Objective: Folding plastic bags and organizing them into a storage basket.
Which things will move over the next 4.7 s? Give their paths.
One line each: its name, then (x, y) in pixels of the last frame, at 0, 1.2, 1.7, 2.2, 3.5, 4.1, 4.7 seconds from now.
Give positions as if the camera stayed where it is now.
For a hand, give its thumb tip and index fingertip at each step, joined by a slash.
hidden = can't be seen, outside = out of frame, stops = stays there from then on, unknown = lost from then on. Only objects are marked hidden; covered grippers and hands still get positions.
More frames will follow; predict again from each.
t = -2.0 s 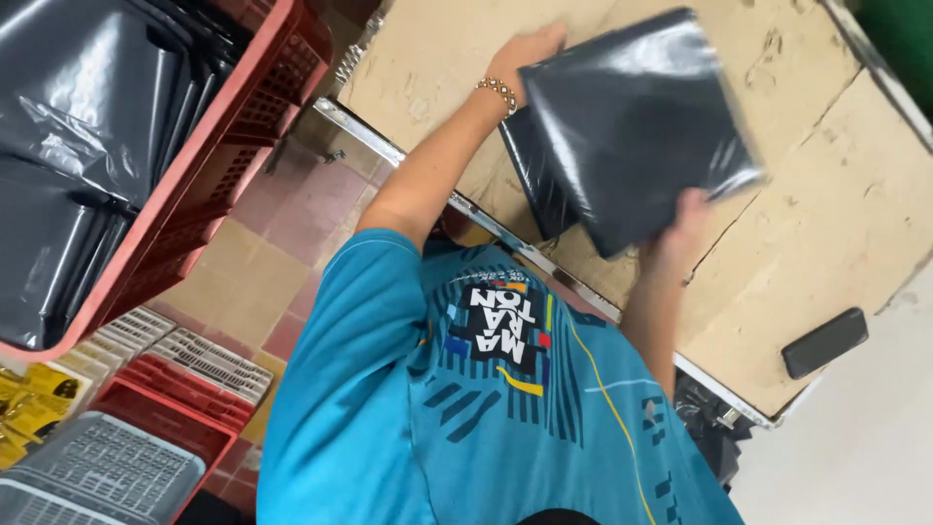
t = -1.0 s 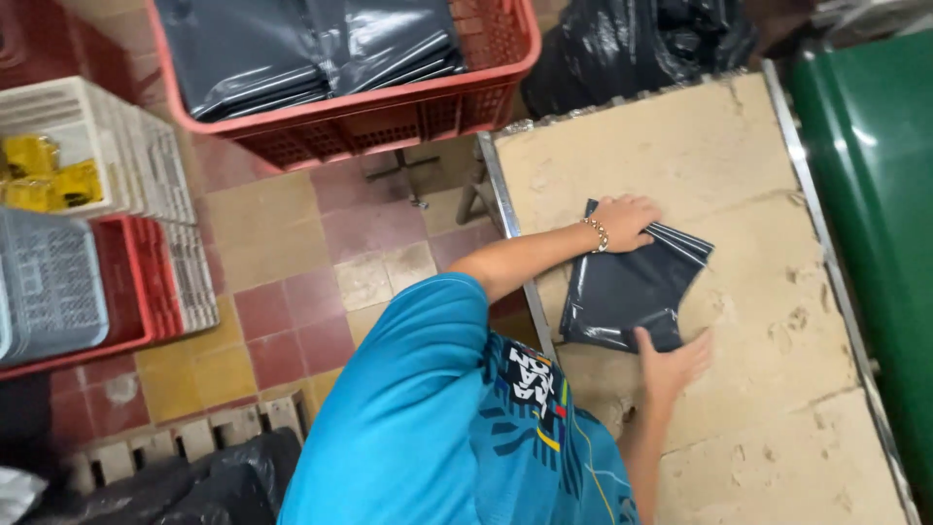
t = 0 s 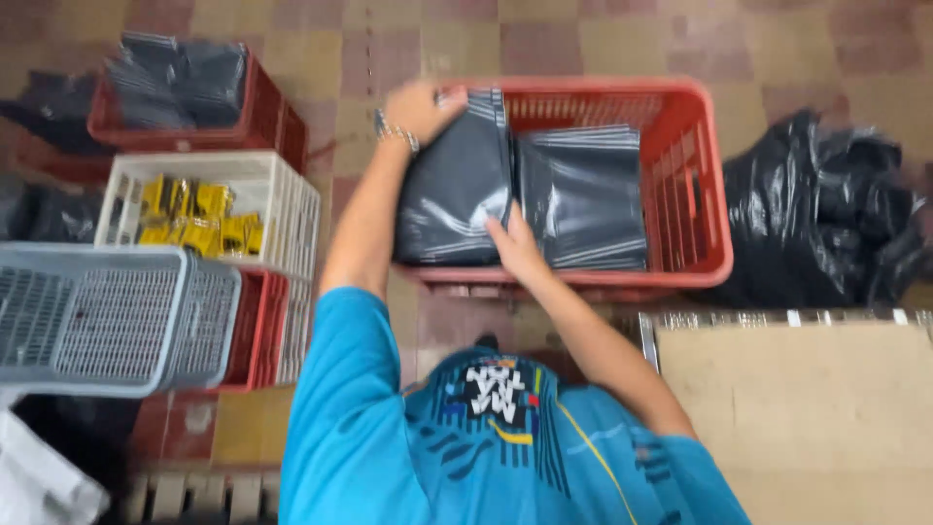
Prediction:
stack of folded black plastic bags: (455, 182) (477, 169) (473, 166) (480, 180) (463, 179) stops
left hand: (467, 92)/(443, 98) (500, 114)/(485, 128) (501, 120)/(487, 133) (502, 125)/(485, 134) (597, 141)/(580, 133) (621, 212)/(620, 190) outside/(618, 497)
right hand: (490, 215)/(496, 190) (430, 270)/(408, 241) (413, 228)/(392, 218) (418, 239)/(404, 231) (559, 263)/(573, 270) (575, 339)/(579, 344) outside

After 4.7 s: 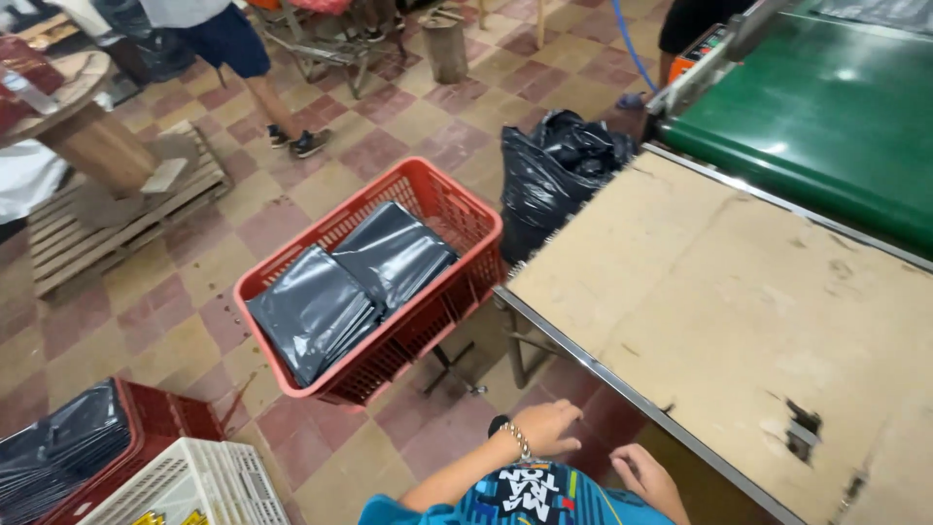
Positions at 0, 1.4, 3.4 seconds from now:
left hand: (580, 446)/(580, 417) (679, 332)/(674, 296) (669, 334)/(672, 301)
right hand: (616, 458)/(611, 460) (795, 466)/(874, 477) (783, 345)/(840, 314)

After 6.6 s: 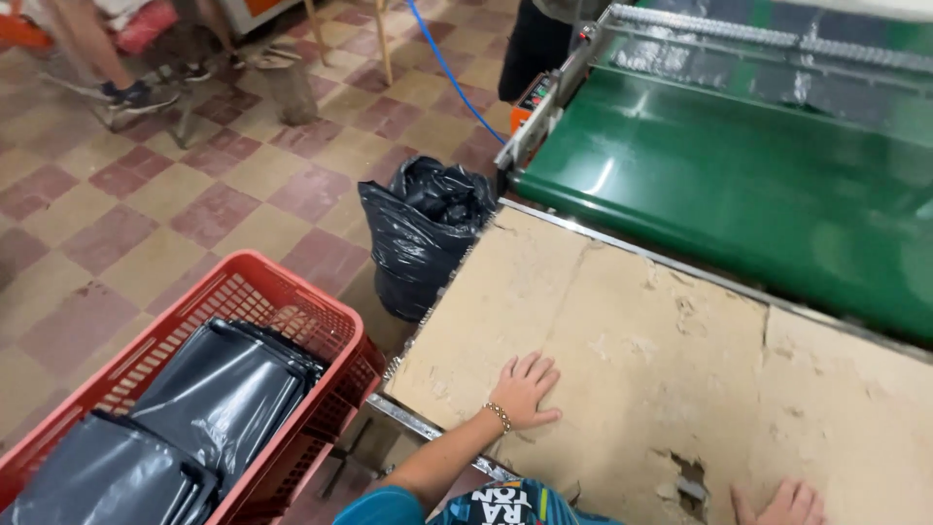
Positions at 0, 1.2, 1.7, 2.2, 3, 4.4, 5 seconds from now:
left hand: (560, 414)/(557, 373) (559, 421)/(556, 379) (555, 422)/(552, 380) (559, 420)/(556, 378) (576, 411)/(561, 366) (543, 379)/(526, 343) (541, 377)/(525, 342)

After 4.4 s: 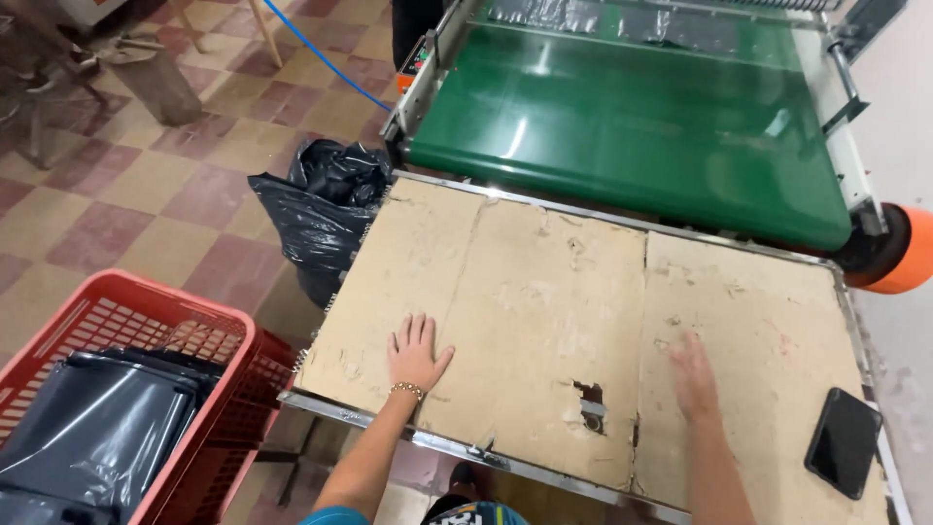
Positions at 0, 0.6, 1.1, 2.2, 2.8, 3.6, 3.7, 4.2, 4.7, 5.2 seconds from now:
right hand: (675, 344)/(687, 331) (607, 365)/(644, 343) stops

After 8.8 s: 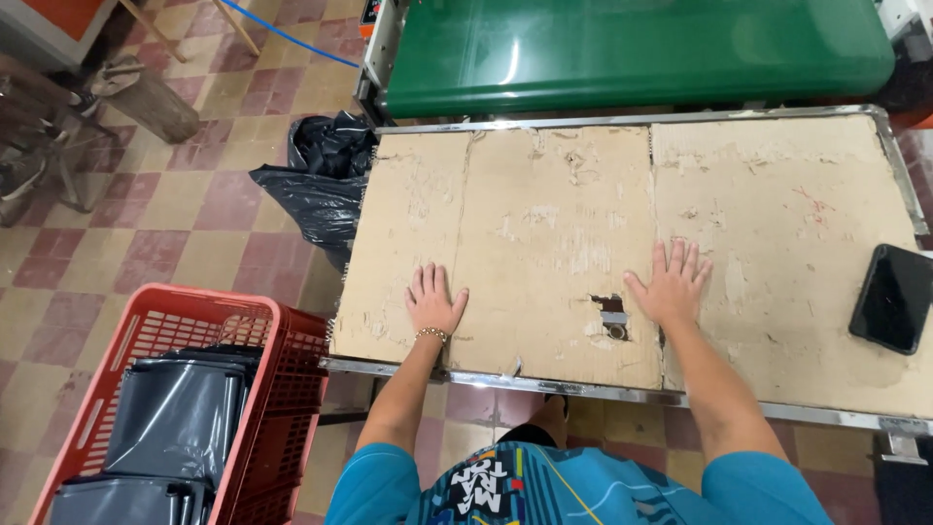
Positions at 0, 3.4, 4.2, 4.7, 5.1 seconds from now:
left hand: (467, 291)/(443, 267) (464, 264)/(455, 267) (472, 263)/(462, 270) stops

